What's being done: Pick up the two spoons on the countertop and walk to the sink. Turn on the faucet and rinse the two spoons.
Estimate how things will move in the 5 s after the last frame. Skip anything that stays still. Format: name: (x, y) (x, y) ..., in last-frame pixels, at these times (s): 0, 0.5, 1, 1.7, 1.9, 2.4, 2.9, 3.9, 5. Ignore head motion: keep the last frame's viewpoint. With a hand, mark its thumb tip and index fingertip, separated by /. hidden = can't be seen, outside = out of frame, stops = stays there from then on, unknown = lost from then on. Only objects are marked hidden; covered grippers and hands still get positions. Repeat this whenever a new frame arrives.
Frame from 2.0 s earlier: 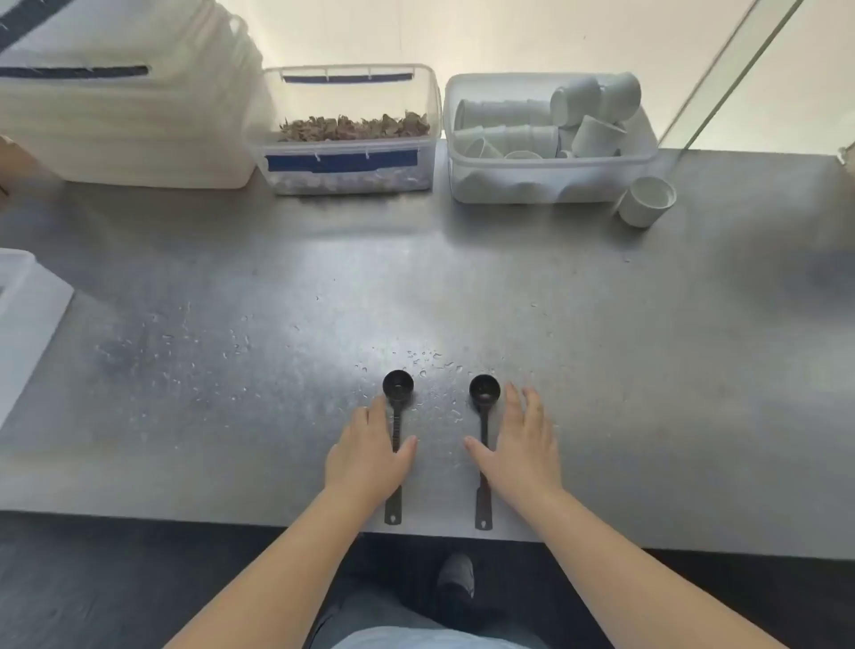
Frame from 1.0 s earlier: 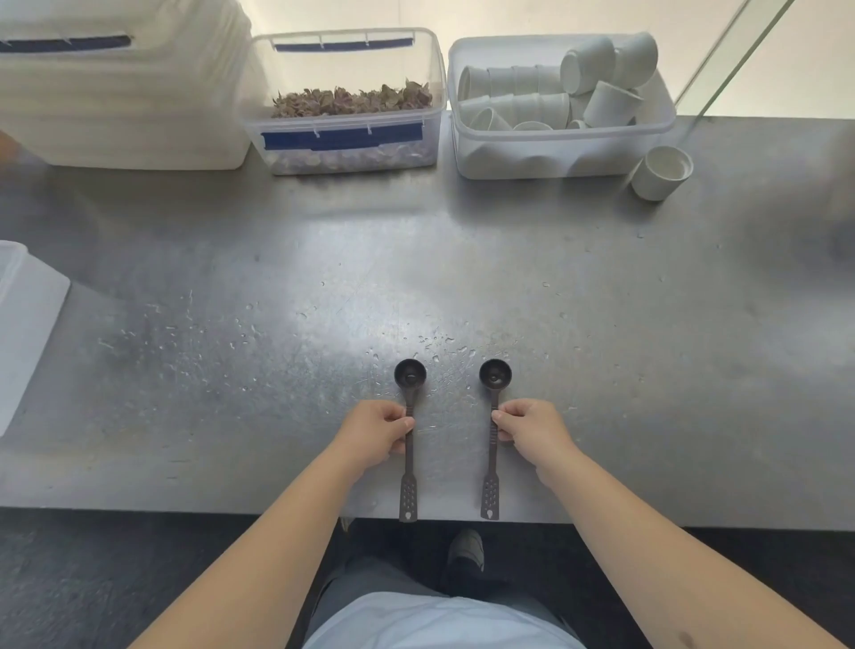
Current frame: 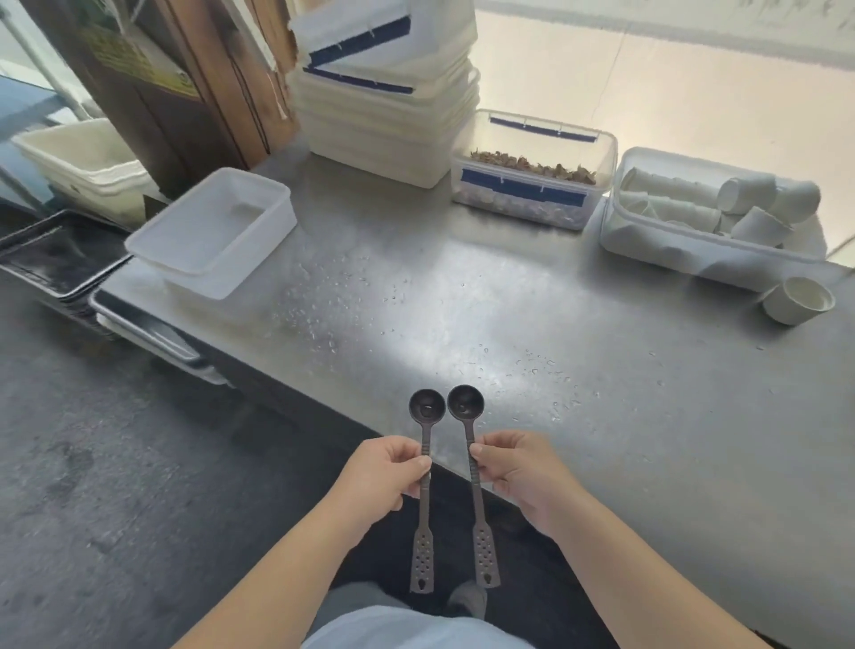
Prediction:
dark brown long-handled spoon: (425, 482) (178, 565) outside outside outside outside hidden hidden outside
dark brown long-handled spoon: (474, 478) (226, 537) outside outside outside outside hidden hidden outside
left hand: (427, 460)/(431, 470) (188, 533)/(192, 543) outside outside outside outside unknown
right hand: (467, 449)/(462, 455) (239, 495)/(230, 513) outside outside outside outside unknown

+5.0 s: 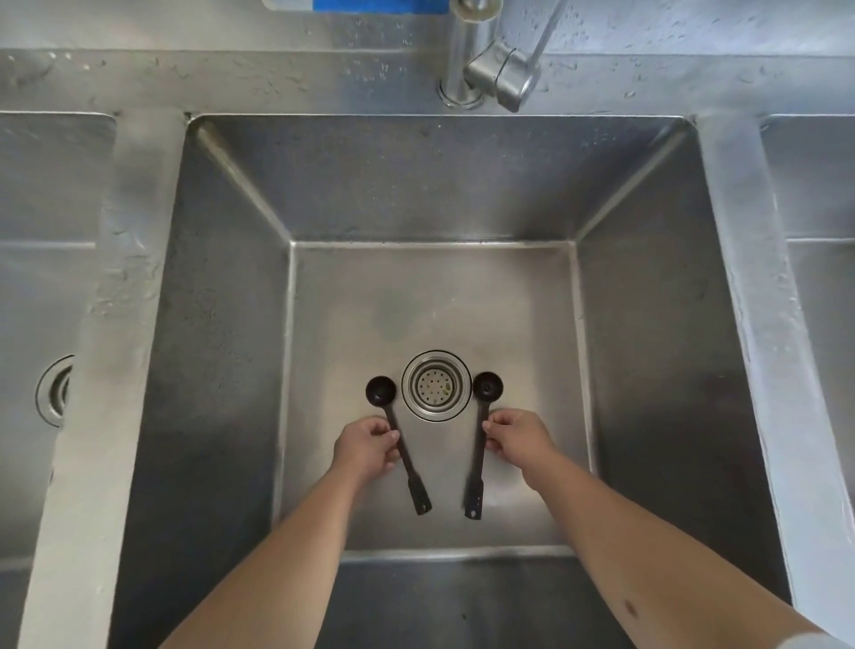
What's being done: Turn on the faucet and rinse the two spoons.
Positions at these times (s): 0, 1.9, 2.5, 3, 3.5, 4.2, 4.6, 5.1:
dark brown long-handled spoon: (480, 443) (499, 453) (499, 453) (499, 453) (499, 453) (496, 443) (508, 448) (542, 490)
left hand: (393, 437)/(394, 437) (475, 4)/outside (483, 1)/outside (484, 19)/outside (473, 161)/(431, 112) (486, 422)/(489, 425) (480, 440)/(496, 441) (485, 439)/(497, 437)
right hand: (485, 431)/(482, 434) (522, 39)/(537, 35) (523, 43)/(534, 41) (530, 48)/(548, 45) (506, 106)/(508, 170) (496, 422)/(486, 428) (493, 429)/(498, 434) (515, 444)/(507, 454)

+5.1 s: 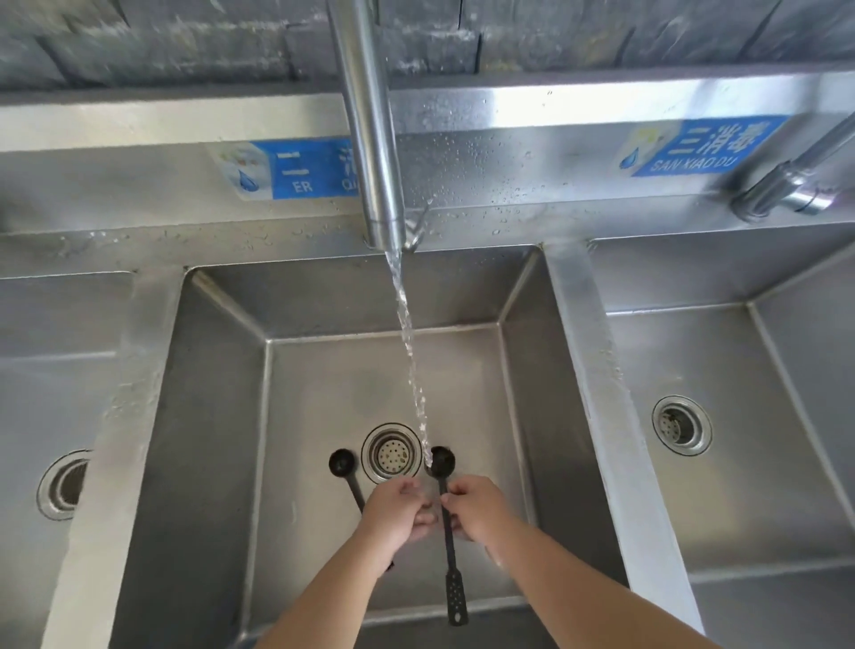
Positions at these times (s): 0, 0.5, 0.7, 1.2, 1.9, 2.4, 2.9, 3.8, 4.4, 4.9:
dark brown long-handled spoon: (448, 531) (464, 527) (480, 530) (493, 503) (456, 461) (343, 391) (355, 391) (505, 436) (359, 388) (331, 388)
left hand: (420, 497)/(429, 494) (427, 447)/(436, 436) (437, 437)/(445, 433) (413, 411)/(438, 401) (408, 402)/(387, 344) (286, 351)/(251, 283) (289, 350)/(255, 289) (416, 371)/(418, 355) (268, 340)/(267, 321) (230, 365)/(235, 339)
right hand: (445, 499)/(437, 508) (448, 479)/(437, 488) (470, 503)/(456, 505) (514, 523)/(496, 504) (487, 467)/(484, 461) (408, 393)/(416, 386) (443, 409)/(435, 391) (552, 460)/(567, 431) (435, 413)/(446, 393) (425, 391)/(431, 374)

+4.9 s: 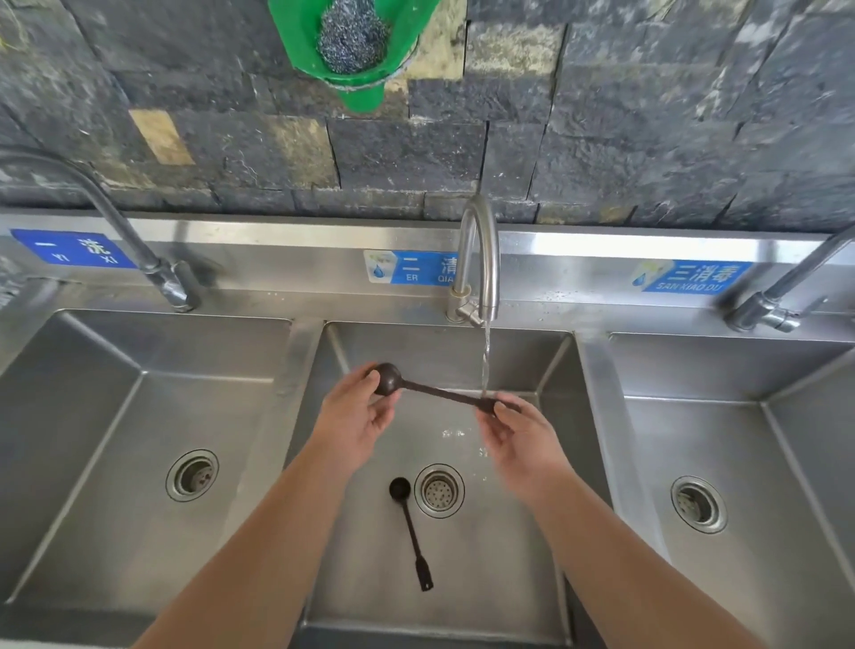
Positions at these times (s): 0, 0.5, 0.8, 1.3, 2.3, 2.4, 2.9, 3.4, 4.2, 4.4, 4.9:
dark brown long-handled spoon: (412, 531) (412, 531) (412, 531) (412, 531) (412, 531) (412, 531) (412, 531) (412, 531) (417, 531) (435, 532) (503, 522)
dark brown long-handled spoon: (442, 393) (559, 443) (560, 465) (620, 477) (693, 571) (692, 570) (687, 559) stops
left hand: (378, 377)/(380, 364) (489, 407)/(497, 390) (524, 438)/(527, 441) (614, 475)/(618, 463) (689, 573)/(690, 573) (688, 570)/(686, 570) (712, 481)/(702, 439) (469, 496)/(459, 475) (408, 516)/(411, 518) (417, 497)/(412, 490) (478, 475)/(481, 449)
right hand: (491, 411)/(496, 399) (617, 474)/(605, 464) (589, 499)/(576, 484) (632, 522)/(626, 488) (698, 584)/(690, 576) (698, 581)/(689, 576) (710, 485)/(731, 446) (465, 501)/(471, 472) (413, 522)/(414, 527) (432, 521)/(427, 523) (492, 506)/(489, 505)

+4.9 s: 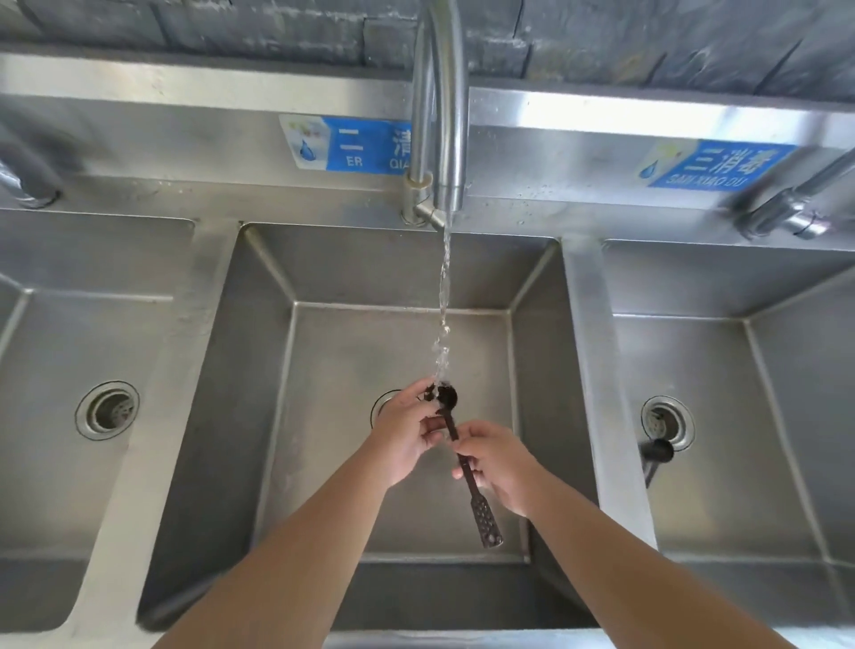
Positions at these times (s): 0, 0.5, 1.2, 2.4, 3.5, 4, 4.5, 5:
dark brown long-handled spoon: (465, 463) (486, 449) (498, 400) (374, 341) (498, 371) (482, 359) (402, 327) (372, 325)
left hand: (438, 412)/(442, 381) (438, 406)/(449, 400) (441, 396)/(445, 351) (305, 353)/(295, 319) (423, 333)/(430, 328) (409, 342)/(407, 315) (325, 318)/(317, 291) (288, 324)/(281, 308)
right hand: (453, 447)/(448, 447) (504, 475)/(484, 457) (551, 435)/(538, 416) (441, 378)/(434, 338) (574, 397)/(560, 384) (553, 400)/(559, 376) (478, 356)/(483, 336) (446, 343)/(448, 319)

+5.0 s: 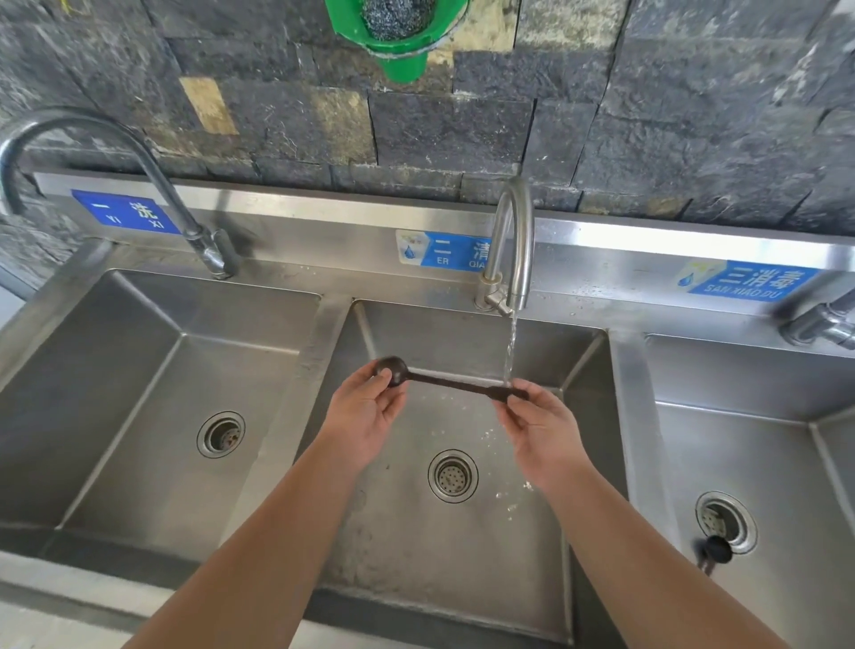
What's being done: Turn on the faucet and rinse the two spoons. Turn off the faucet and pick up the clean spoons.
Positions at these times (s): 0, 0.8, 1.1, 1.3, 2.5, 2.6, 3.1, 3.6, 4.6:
dark brown long-handled spoon: (450, 383) (582, 433) (561, 460) (543, 487) (764, 533) (761, 532) (679, 542) (672, 529) (672, 529)
left hand: (391, 376)/(388, 364) (509, 398)/(515, 397) (524, 434)/(528, 439) (533, 470)/(537, 478) (764, 524)/(781, 522) (756, 527)/(772, 522) (673, 548)/(672, 535) (706, 538)/(681, 524) (487, 447)/(482, 399)
right hand: (506, 403)/(508, 384) (649, 473)/(652, 452) (602, 497)/(596, 487) (582, 536)/(560, 528) (770, 552)/(761, 553) (766, 552)/(761, 551) (684, 558)/(701, 572) (712, 569)/(697, 569) (489, 449)/(492, 414)

